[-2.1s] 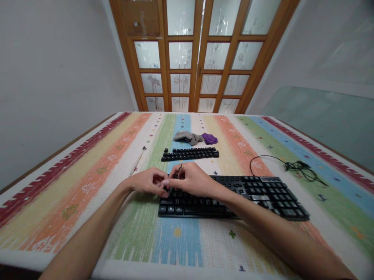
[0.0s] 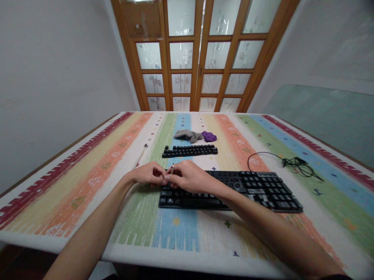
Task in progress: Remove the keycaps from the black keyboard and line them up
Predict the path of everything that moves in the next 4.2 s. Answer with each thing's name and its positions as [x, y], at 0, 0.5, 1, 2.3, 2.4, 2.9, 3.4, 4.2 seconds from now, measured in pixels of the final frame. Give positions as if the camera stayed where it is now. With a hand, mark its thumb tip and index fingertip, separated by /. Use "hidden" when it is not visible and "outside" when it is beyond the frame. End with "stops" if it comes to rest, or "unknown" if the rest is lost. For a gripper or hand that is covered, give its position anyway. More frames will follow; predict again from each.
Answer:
wire keycap puller: [172, 169] [168, 170] [161, 171] [167, 165] [168, 163] [171, 161] [180, 161] [181, 161]
wide black keycap: hidden hidden hidden [166, 177] [166, 175] [166, 175] [167, 167] [172, 166]
left hand: [167, 185]/[160, 185] [163, 186]/[160, 184] [160, 186]/[159, 187] [162, 192]/[162, 188] [163, 193]/[163, 188] [164, 183]/[162, 181] [165, 171]/[162, 169] [169, 169]/[168, 168]
right hand: [166, 178]/[167, 183] [164, 178]/[169, 186] [157, 179]/[164, 185] [164, 169]/[169, 178] [163, 168]/[168, 177] [168, 162]/[171, 169] [181, 156]/[179, 159] [176, 160]/[174, 161]

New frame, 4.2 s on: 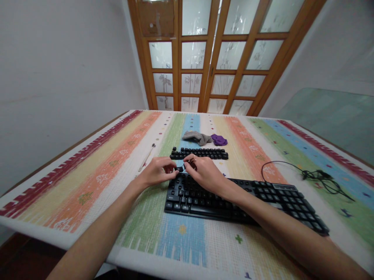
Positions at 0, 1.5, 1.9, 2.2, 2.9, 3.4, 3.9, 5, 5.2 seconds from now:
wire keycap puller: [191, 164] [200, 155] [198, 161] [194, 168] [189, 177] [183, 173] [187, 167] [196, 172] [197, 167]
wide black keycap: [179, 169] [174, 161] [173, 161] [173, 160] [173, 160] [173, 160] [177, 158] stops
small black keycap: hidden [184, 198] [184, 198] [184, 198] [184, 198] hidden hidden [187, 180] [186, 178]
left hand: [177, 172]/[176, 171] [169, 164]/[170, 163] [169, 164]/[169, 163] [171, 165]/[169, 164] [171, 164]/[170, 164] [170, 164]/[169, 163] [175, 170]/[174, 172] [184, 190]/[179, 186] [183, 185]/[182, 183]
right hand: [185, 164]/[183, 164] [199, 151]/[197, 156] [194, 160]/[194, 166] [186, 176]/[189, 181] [181, 186]/[185, 186] [176, 182]/[183, 186] [179, 172]/[183, 182] [190, 178]/[182, 181] [190, 174]/[184, 175]

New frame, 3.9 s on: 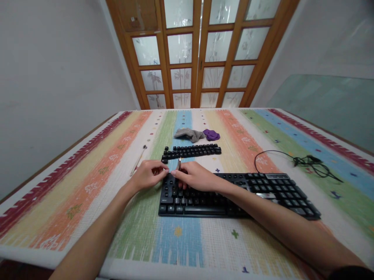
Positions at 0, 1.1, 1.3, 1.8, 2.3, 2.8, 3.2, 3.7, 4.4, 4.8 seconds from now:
wire keycap puller: [179, 167] [187, 172] [187, 167] [185, 161] [187, 157] [194, 150] [203, 140] [205, 139] [202, 142] [193, 165]
small black keycap: hidden [178, 181] [178, 179] [176, 170] [171, 163] [170, 162] stops
left hand: [167, 171]/[167, 173] [177, 191]/[172, 188] [176, 186]/[176, 183] [174, 175]/[175, 171] [170, 168]/[170, 165] [170, 166]/[170, 163] [170, 166]/[170, 165] [169, 165]/[172, 160] stops
right hand: [170, 173]/[176, 183] [181, 179]/[173, 183] [181, 175]/[175, 177] [181, 163]/[178, 165] [184, 159]/[182, 163] [189, 152]/[188, 159] [199, 140]/[196, 146] [202, 138]/[199, 144] [198, 143]/[195, 147] [184, 175]/[185, 178]

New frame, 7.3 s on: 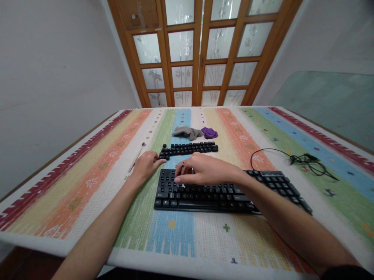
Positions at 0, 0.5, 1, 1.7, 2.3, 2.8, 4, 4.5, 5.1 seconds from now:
wire keycap puller: [183, 170] [180, 168] [190, 175] [177, 182] [174, 168] [174, 168] [187, 159] [190, 158] [200, 146]
small black keycap: [178, 195] hidden hidden hidden hidden hidden [179, 176] [179, 172] [173, 157]
left hand: [166, 160]/[157, 163] [165, 161]/[158, 162] [164, 160]/[156, 165] [170, 168]/[163, 176] [170, 169]/[164, 177] [170, 170]/[163, 177] [181, 181]/[178, 177] [180, 177]/[179, 174] [172, 159]/[172, 158]
right hand: [175, 182]/[177, 183] [171, 177]/[178, 182] [183, 179]/[184, 182] [171, 189]/[175, 192] [169, 175]/[176, 182] [169, 172]/[174, 179] [181, 160]/[181, 169] [185, 162]/[185, 169] [194, 150]/[193, 157]

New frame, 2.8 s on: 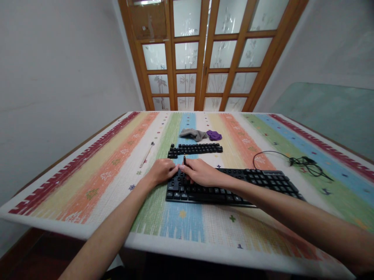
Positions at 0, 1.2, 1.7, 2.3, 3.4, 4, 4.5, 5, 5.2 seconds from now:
wire keycap puller: [185, 163] [198, 155] [199, 155] [209, 144] [216, 140] [215, 141] [210, 156] [208, 168] [203, 168]
small black keycap: hidden [190, 170] [189, 166] [181, 155] stops
left hand: [178, 167]/[172, 174] [191, 175]/[187, 172] [189, 172]/[188, 170] [180, 158]/[180, 157] [178, 158]/[178, 157] [176, 158]/[176, 156] [179, 162]/[177, 166] [185, 184]/[188, 186] [185, 186]/[187, 187]
right hand: [179, 167]/[184, 174] [193, 155]/[192, 163] [195, 158]/[194, 164] [205, 147]/[203, 154] [211, 139]/[211, 147] [211, 141]/[210, 149] [204, 162]/[199, 164] [199, 175]/[194, 178] [195, 173]/[194, 180]

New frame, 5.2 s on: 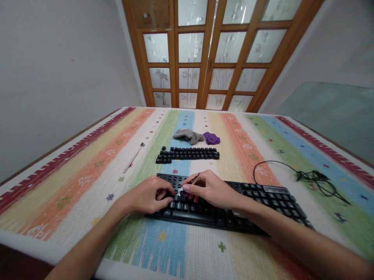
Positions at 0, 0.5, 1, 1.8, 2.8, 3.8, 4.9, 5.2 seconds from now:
wire keycap puller: [192, 181] [177, 190] [180, 174] [188, 176] [198, 169] [214, 157] [202, 182] [203, 178]
small black keycap: [179, 205] [178, 201] [177, 197] [181, 192] [176, 175] [176, 163] stops
left hand: [170, 200]/[173, 200] [172, 200]/[166, 203] [172, 198]/[174, 198] [178, 196]/[174, 193] [172, 178]/[172, 176] [176, 166]/[176, 162] [174, 175]/[172, 173] [171, 191]/[171, 185]
right hand: [181, 188]/[180, 195] [172, 197]/[174, 202] [173, 175]/[178, 188] [182, 181]/[181, 189] [190, 172]/[192, 182] [209, 156]/[207, 167] [190, 190]/[186, 191] [192, 184]/[193, 193]

